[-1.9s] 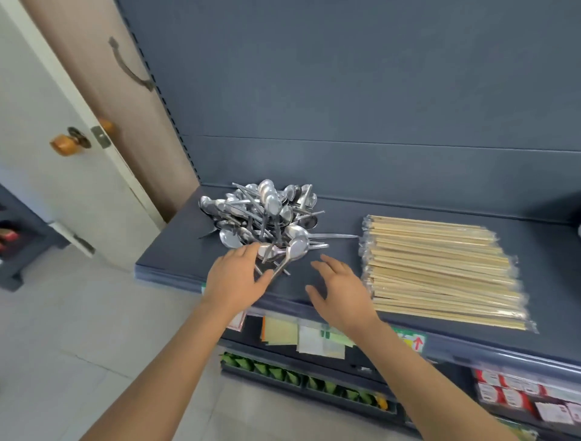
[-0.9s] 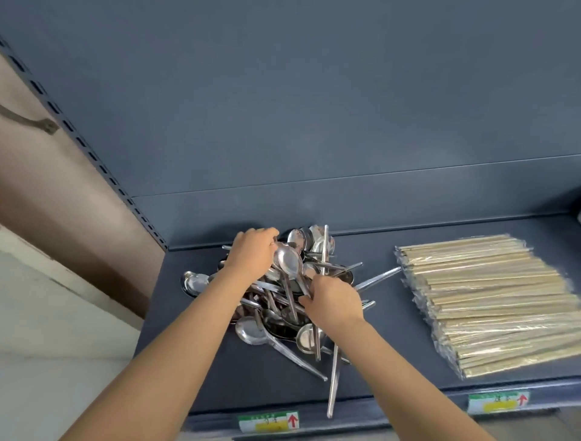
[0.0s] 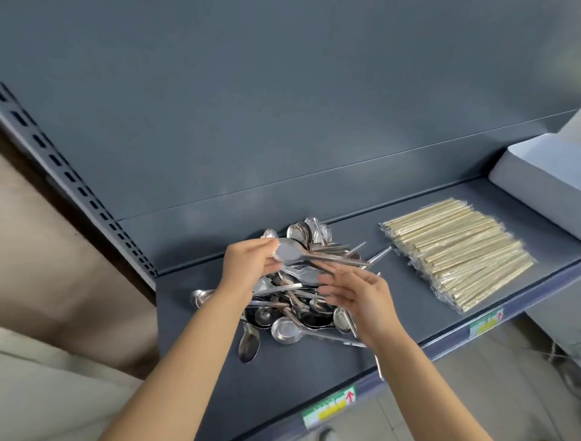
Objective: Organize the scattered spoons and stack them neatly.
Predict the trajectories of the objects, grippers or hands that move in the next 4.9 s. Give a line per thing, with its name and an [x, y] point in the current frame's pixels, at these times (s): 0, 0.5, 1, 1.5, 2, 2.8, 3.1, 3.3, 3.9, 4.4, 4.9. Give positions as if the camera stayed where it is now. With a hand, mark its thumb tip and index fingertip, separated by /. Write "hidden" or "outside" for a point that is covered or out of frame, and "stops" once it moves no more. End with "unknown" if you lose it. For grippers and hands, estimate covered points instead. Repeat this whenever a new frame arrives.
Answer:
stack of steel spoons: [304, 254] [362, 272] [405, 305] [417, 311] [408, 320] [400, 300] [408, 308] [408, 309] [419, 308] [410, 309] [405, 315]
steel spoon: hidden hidden [373, 299] [406, 287] [400, 314] hidden hidden hidden hidden hidden hidden
steel spoon: [364, 269] [364, 269] [364, 269] [364, 269] [364, 269] [364, 269] [364, 269] [364, 269] [366, 271] [414, 293] hidden
left hand: [278, 243]/[278, 240] [331, 273]/[333, 267] [378, 306]/[364, 313] [389, 285]/[386, 289] [397, 300]/[396, 277] [401, 321]/[381, 297] [408, 335]/[395, 304] [412, 333]/[398, 306] [349, 271]/[345, 265] [409, 304]/[390, 309] [349, 314]/[343, 327]
right hand: [334, 276]/[324, 272] [371, 255]/[350, 259] [396, 278]/[390, 290] [414, 269]/[388, 291] [399, 268]/[370, 299] [418, 263]/[400, 279] [404, 275]/[394, 281] [403, 275]/[394, 283] [428, 274]/[414, 284] [409, 273]/[409, 289] [402, 284]/[403, 297]

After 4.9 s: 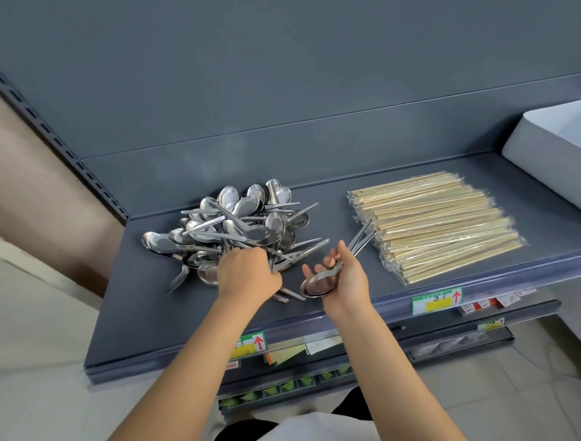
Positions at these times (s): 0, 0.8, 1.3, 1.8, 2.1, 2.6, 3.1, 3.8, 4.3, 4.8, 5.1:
stack of steel spoons: [330, 274] [331, 279] [331, 290] [310, 305] [318, 276] [336, 270] [325, 274] [312, 278] [338, 276] [341, 269] [330, 269]
steel spoon: [271, 262] [322, 267] [302, 265] [309, 276] hidden hidden hidden hidden hidden hidden hidden
steel spoon: hidden hidden [279, 273] [279, 273] [279, 273] [283, 271] [325, 264] hidden hidden hidden hidden
steel spoon: hidden hidden hidden hidden hidden [293, 251] [284, 258] [271, 268] [304, 262] [336, 264] hidden
left hand: [275, 266]/[263, 275] [319, 297]/[303, 305] [277, 220]/[277, 225] [311, 225]/[319, 224] [313, 232]/[311, 213] [264, 273]/[273, 257] [300, 274]/[301, 262] [265, 289]/[252, 264] [275, 275]/[280, 264] [320, 279]/[317, 261] [299, 261]/[301, 255]
right hand: [336, 243]/[329, 254] [344, 239]/[312, 255] [320, 251]/[308, 260] [296, 254]/[285, 265] [311, 246]/[309, 252] [342, 240]/[342, 253] [342, 229]/[323, 245] [315, 244]/[311, 255] [360, 227]/[338, 249] [387, 230]/[338, 245] [355, 228]/[332, 243]

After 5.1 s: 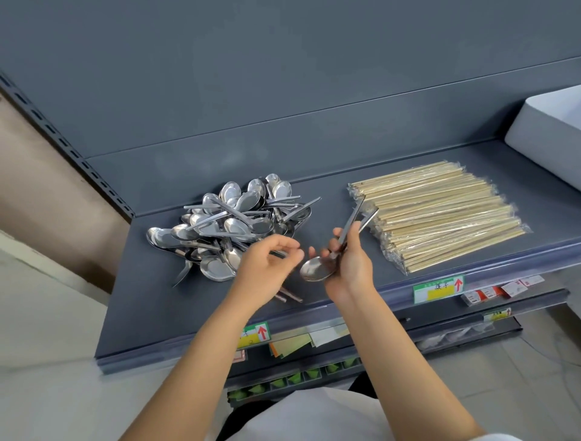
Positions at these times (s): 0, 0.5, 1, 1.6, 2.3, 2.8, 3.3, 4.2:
stack of steel spoons: [330, 259] [302, 269] [309, 269] [332, 264] [321, 263] [307, 272] [329, 261] [314, 261]
steel spoon: hidden hidden [225, 270] [235, 218] [317, 258] hidden hidden hidden
steel spoon: [236, 260] [236, 260] [236, 260] [236, 260] [244, 272] [249, 279] [232, 238] hidden
left hand: [299, 252]/[301, 246] [231, 249]/[229, 243] [214, 255]/[225, 261] [207, 227]/[206, 223] [307, 269]/[294, 257] [246, 266]/[242, 251] [218, 239]/[218, 237] [265, 214]/[244, 219]
right hand: [354, 218]/[331, 233] [314, 226]/[309, 252] [316, 226]/[315, 248] [345, 227]/[341, 245] [315, 226]/[307, 241] [311, 232]/[310, 253] [336, 222]/[333, 241] [313, 232]/[318, 247]

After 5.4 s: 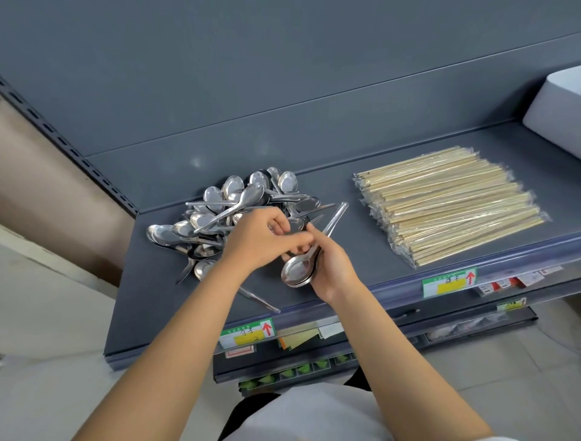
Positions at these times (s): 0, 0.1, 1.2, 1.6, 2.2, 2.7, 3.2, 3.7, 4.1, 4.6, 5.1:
stack of steel spoons: [310, 257] [314, 257] [314, 262] [313, 260] [328, 262] [316, 274] [321, 261] [321, 262] [319, 261] [282, 260] [300, 244]
steel spoon: [213, 275] [213, 275] [213, 275] [213, 275] [213, 275] [213, 275] [213, 275] [213, 275] [213, 275] [202, 286] [215, 261]
steel spoon: hidden hidden hidden [273, 240] [311, 190] [317, 267] hidden hidden hidden hidden hidden
steel spoon: hidden hidden hidden hidden [286, 251] [287, 250] [288, 249] [305, 236] [317, 257] hidden hidden
left hand: [310, 232]/[290, 233] [290, 214]/[282, 214] [302, 241]/[298, 224] [278, 240]/[281, 231] [308, 190]/[299, 201] [324, 227]/[323, 235] [287, 252]/[285, 235] [305, 239]/[305, 240] [319, 251]/[298, 258] [224, 272]/[243, 250] [248, 258]/[241, 257]
right hand: [304, 227]/[293, 234] [312, 221]/[308, 237] [314, 219]/[312, 244] [313, 223]/[316, 246] [338, 220]/[325, 243] [329, 215]/[293, 222] [329, 222]/[323, 242] [341, 218]/[312, 238] [331, 219]/[315, 241] [276, 223]/[276, 238] [292, 206]/[290, 221]

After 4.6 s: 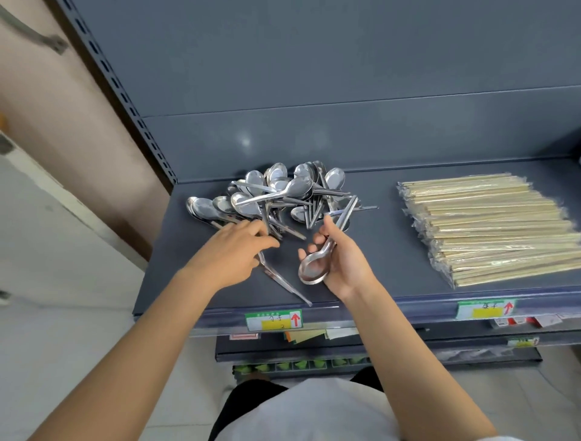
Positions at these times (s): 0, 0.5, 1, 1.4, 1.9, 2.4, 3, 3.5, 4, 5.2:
stack of steel spoons: [324, 255] [347, 242] [355, 243] [355, 248] [320, 259] [305, 255] [304, 256] [301, 259] [273, 249] [258, 257]
steel spoon: [267, 266] [287, 246] [333, 209] [370, 242] hidden hidden hidden hidden hidden hidden
steel spoon: [209, 211] [209, 211] [209, 211] [209, 211] [209, 211] [209, 211] [217, 215] [193, 208] [262, 251] hidden
left hand: [261, 256]/[281, 238] [288, 247]/[281, 245] [325, 218]/[321, 213] [352, 255]/[350, 251] [245, 225]/[242, 209] [249, 214]/[254, 206] [205, 205]/[209, 197] [164, 211]/[171, 201] [243, 247]/[251, 229] [222, 245]/[207, 248]
right hand: [323, 217]/[321, 232] [346, 203]/[341, 218] [358, 200]/[341, 217] [352, 219]/[347, 238] [327, 219]/[324, 242] [322, 227]/[310, 245] [325, 228]/[308, 246] [322, 232]/[306, 247] [277, 218]/[259, 231] [288, 221]/[271, 242]

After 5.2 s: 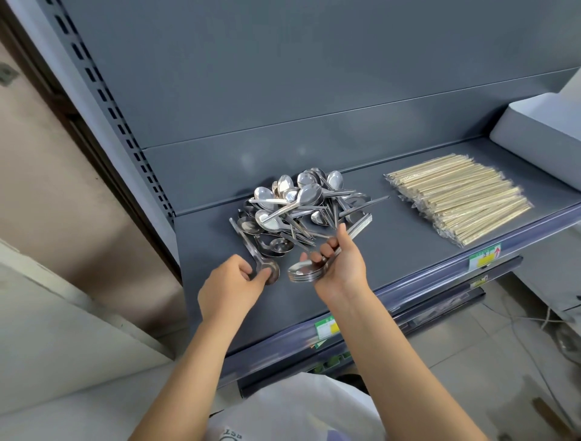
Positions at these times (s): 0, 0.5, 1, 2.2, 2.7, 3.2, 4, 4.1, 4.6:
stack of steel spoons: [320, 264] [317, 265] [298, 278] [322, 279] [327, 277] [326, 273] [324, 282] stops
steel spoon: [261, 262] [254, 263] [289, 264] hidden hidden hidden hidden hidden hidden
steel spoon: [272, 222] [272, 222] [272, 222] [272, 222] [278, 226] [286, 240] hidden hidden hidden
left hand: [268, 264]/[250, 272] [245, 267]/[249, 272] [281, 263]/[282, 263] [266, 215]/[265, 211] [262, 220]/[268, 229] [280, 155]/[287, 173] [296, 207]/[295, 205] [272, 215]/[269, 204] [253, 214]/[262, 214]
right hand: [338, 224]/[334, 246] [336, 225]/[328, 247] [307, 227]/[289, 249] [324, 239]/[329, 260] [330, 240]/[331, 256] [347, 231]/[321, 250] [326, 230]/[321, 259] [330, 234]/[328, 259] [325, 243]/[331, 259]

